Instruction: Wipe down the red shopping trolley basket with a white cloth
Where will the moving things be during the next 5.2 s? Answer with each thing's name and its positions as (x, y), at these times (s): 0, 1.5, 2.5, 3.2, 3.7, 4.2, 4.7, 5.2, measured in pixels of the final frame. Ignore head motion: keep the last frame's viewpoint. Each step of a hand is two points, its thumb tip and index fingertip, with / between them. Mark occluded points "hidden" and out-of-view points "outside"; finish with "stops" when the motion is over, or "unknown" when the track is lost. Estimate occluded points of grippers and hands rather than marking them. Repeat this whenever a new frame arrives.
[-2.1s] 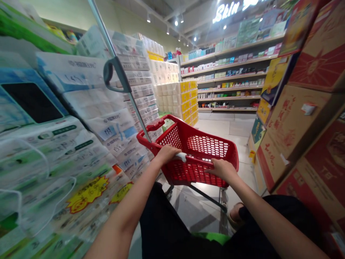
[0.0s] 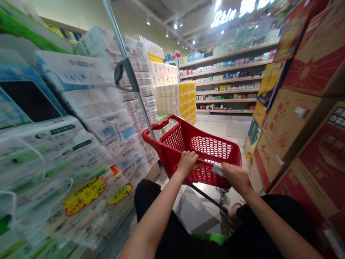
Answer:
red shopping trolley: (194, 153) (203, 153) (207, 149) (213, 147) (214, 146) (214, 144) (212, 142) (209, 145)
white cloth: (218, 170) (192, 154) (203, 151) (200, 145) (203, 147) (199, 148) (204, 142) (221, 146)
left hand: (201, 165)/(197, 160) (187, 155)/(189, 148) (180, 152)/(175, 142) (194, 150)/(190, 141) (191, 147)/(191, 140) (186, 147)/(184, 139) (193, 144)/(192, 136) (197, 145)/(197, 131)
right hand: (221, 169)/(225, 171) (192, 155)/(193, 154) (204, 150)/(203, 148) (200, 147)/(196, 140) (195, 156)/(191, 146) (199, 153)/(194, 144) (193, 154)/(185, 144) (211, 148)/(210, 136)

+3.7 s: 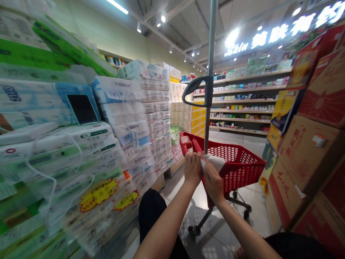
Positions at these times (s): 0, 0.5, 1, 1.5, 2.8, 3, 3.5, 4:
white cloth: (213, 163) (210, 163) (216, 158) (232, 164) (242, 170) (237, 162) (224, 160) (232, 166)
left hand: (202, 162)/(202, 155) (197, 161)/(195, 154) (204, 159)/(204, 152) (208, 161)/(209, 147) (203, 155)/(206, 146) (205, 159)/(206, 148) (203, 159)/(206, 151) (215, 164)/(214, 150)
right hand: (205, 171)/(202, 161) (210, 169)/(205, 159) (204, 168)/(197, 158) (221, 165)/(221, 153) (235, 157)/(239, 161) (229, 154)/(232, 157) (207, 154)/(207, 145) (230, 153)/(231, 153)

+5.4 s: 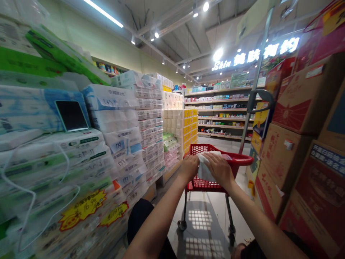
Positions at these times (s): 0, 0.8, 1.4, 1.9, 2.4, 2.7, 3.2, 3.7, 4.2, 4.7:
white cloth: (208, 165) (213, 160) (226, 165) (221, 163) (207, 166) (207, 170) (193, 172) (200, 169) (197, 176) (201, 172)
left hand: (200, 164)/(200, 160) (202, 164)/(201, 160) (205, 167)/(201, 160) (205, 167)/(201, 160) (192, 156)/(196, 154) (214, 157)/(213, 152) (198, 156)/(194, 160) (215, 163)/(212, 158) (201, 158)/(198, 162) (213, 168)/(215, 163)
right hand: (207, 163)/(203, 155) (212, 166)/(209, 155) (232, 165)/(229, 155) (220, 162)/(218, 154) (220, 153)/(215, 149) (218, 155)/(216, 154) (222, 156)/(218, 154) (228, 158)/(223, 155) (228, 158)/(223, 156) (231, 159)/(225, 156)

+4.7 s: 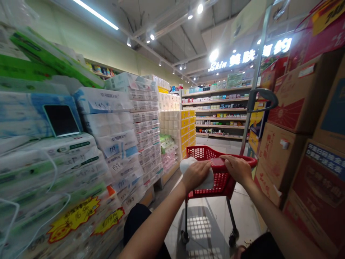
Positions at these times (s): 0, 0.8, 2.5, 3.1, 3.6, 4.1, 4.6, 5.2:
red shopping trolley: (211, 170) (208, 170) (205, 172) (202, 171) (201, 172) (195, 171) stops
white cloth: (196, 174) (202, 179) (200, 175) (215, 185) (206, 184) (214, 183) (207, 177) (208, 174)
left hand: (209, 170)/(211, 164) (205, 167)/(201, 166) (196, 163)/(201, 170) (222, 170)/(218, 168) (203, 168)/(207, 171) (214, 172)/(213, 168) (207, 173)/(207, 166) (219, 182)/(218, 170)
right hand: (228, 160)/(221, 157) (213, 159)/(209, 159) (220, 163)/(216, 166) (220, 162)/(216, 165) (221, 162)/(219, 168) (215, 166)/(216, 173) (220, 166)/(221, 171) (226, 167)/(226, 172)

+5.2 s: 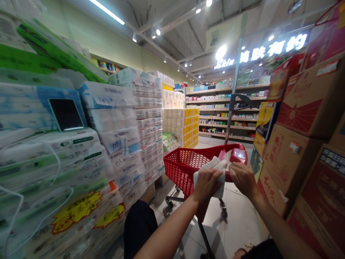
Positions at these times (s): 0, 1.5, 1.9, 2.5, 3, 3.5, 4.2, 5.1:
red shopping trolley: (196, 173) (201, 182) (198, 180) (197, 178) (195, 179) (195, 177) (196, 176) (204, 176)
white cloth: (211, 176) (204, 186) (206, 186) (194, 184) (181, 185) (209, 183) (191, 183) (184, 190)
left hand: (223, 184)/(222, 172) (206, 181)/(205, 177) (211, 177)/(208, 177) (199, 176)/(196, 177) (188, 177)/(186, 177) (213, 175)/(211, 173) (194, 176)/(193, 176) (189, 183)/(185, 184)
right hand: (231, 170)/(230, 174) (230, 171)/(235, 178) (226, 170)/(228, 176) (225, 167)/(228, 173) (223, 166)/(227, 172) (221, 165)/(221, 166) (211, 170)/(214, 172) (212, 176)/(215, 176)

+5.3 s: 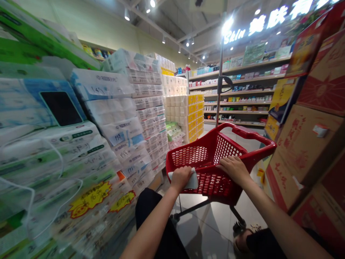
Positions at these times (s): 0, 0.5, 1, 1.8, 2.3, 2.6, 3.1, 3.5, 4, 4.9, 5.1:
red shopping trolley: (210, 165) (210, 166) (212, 165) (215, 162) (217, 163) (217, 162) (216, 163) (216, 163) (216, 163) (210, 163) (211, 163)
white cloth: (188, 179) (210, 175) (208, 182) (205, 178) (212, 178) (228, 166) (199, 183) (229, 165) (207, 178) (199, 188) (200, 185)
left hand: (193, 172)/(189, 173) (213, 167)/(211, 167) (206, 176)/(207, 160) (190, 179)/(187, 175) (197, 182)/(194, 174) (197, 182)/(193, 172) (193, 182)/(192, 171) (197, 182)/(192, 175) (201, 185)/(199, 181) (201, 193)/(197, 192) (201, 192)/(196, 192)
right hand: (219, 165)/(222, 166) (217, 164)/(220, 166) (205, 169)/(204, 161) (203, 171)/(207, 169) (212, 172)/(213, 169) (230, 164)/(228, 159) (200, 178)/(198, 174) (236, 165)/(231, 155) (207, 183)/(206, 175) (201, 194)/(199, 183) (202, 191)/(200, 184)

